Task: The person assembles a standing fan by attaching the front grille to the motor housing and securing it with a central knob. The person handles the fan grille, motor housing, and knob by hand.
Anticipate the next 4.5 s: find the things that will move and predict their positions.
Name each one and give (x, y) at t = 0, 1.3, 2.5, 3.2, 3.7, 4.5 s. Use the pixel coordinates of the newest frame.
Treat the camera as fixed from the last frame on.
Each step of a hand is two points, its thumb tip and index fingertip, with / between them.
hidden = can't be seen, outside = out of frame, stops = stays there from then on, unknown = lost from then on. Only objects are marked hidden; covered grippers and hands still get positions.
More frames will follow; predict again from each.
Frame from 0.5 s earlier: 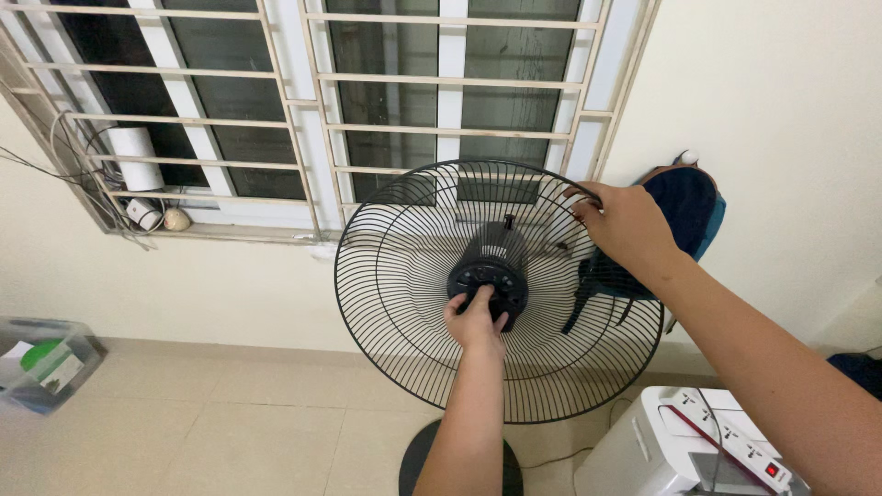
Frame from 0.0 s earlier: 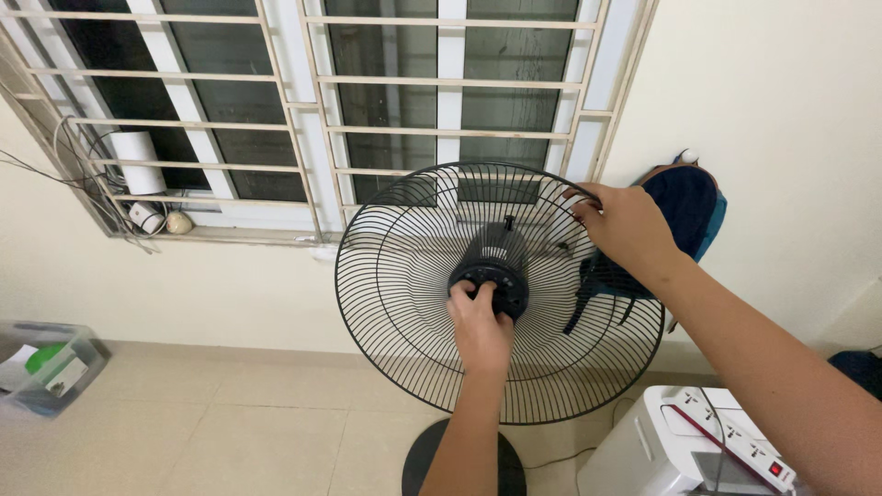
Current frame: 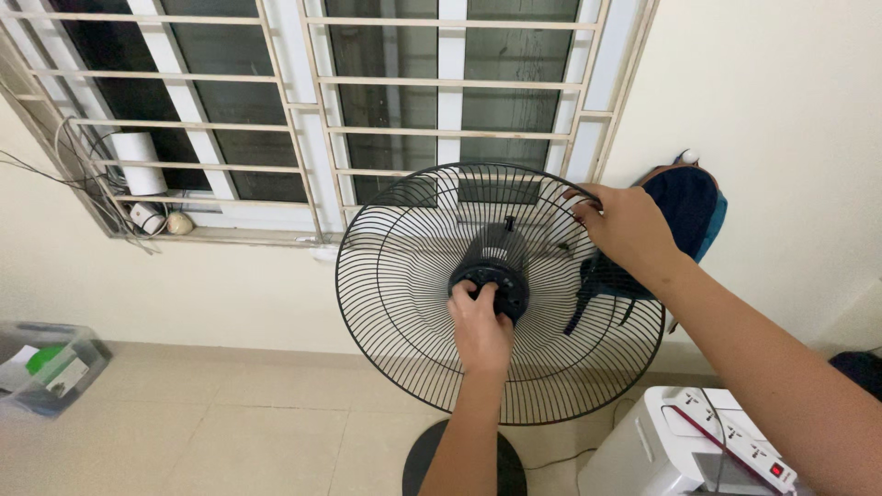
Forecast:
left hand: (499, 319)/(491, 286) (509, 338)/(519, 294) (495, 284)/(476, 298) (501, 314)/(487, 281) (492, 320)/(506, 289) (521, 313)/(498, 275)

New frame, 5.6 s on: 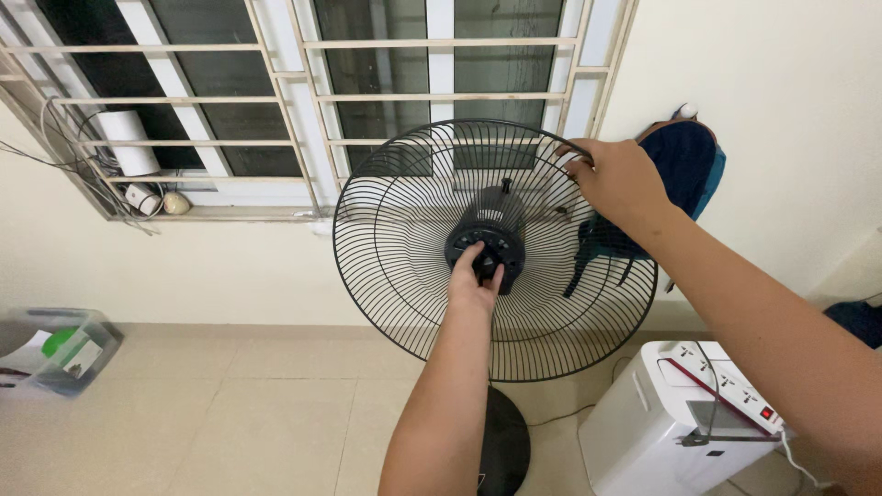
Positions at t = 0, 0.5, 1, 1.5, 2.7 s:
left hand: (480, 242)/(478, 247) (492, 249)/(461, 253) (495, 280)/(485, 246) (502, 255)/(465, 242) (486, 248)/(460, 262)

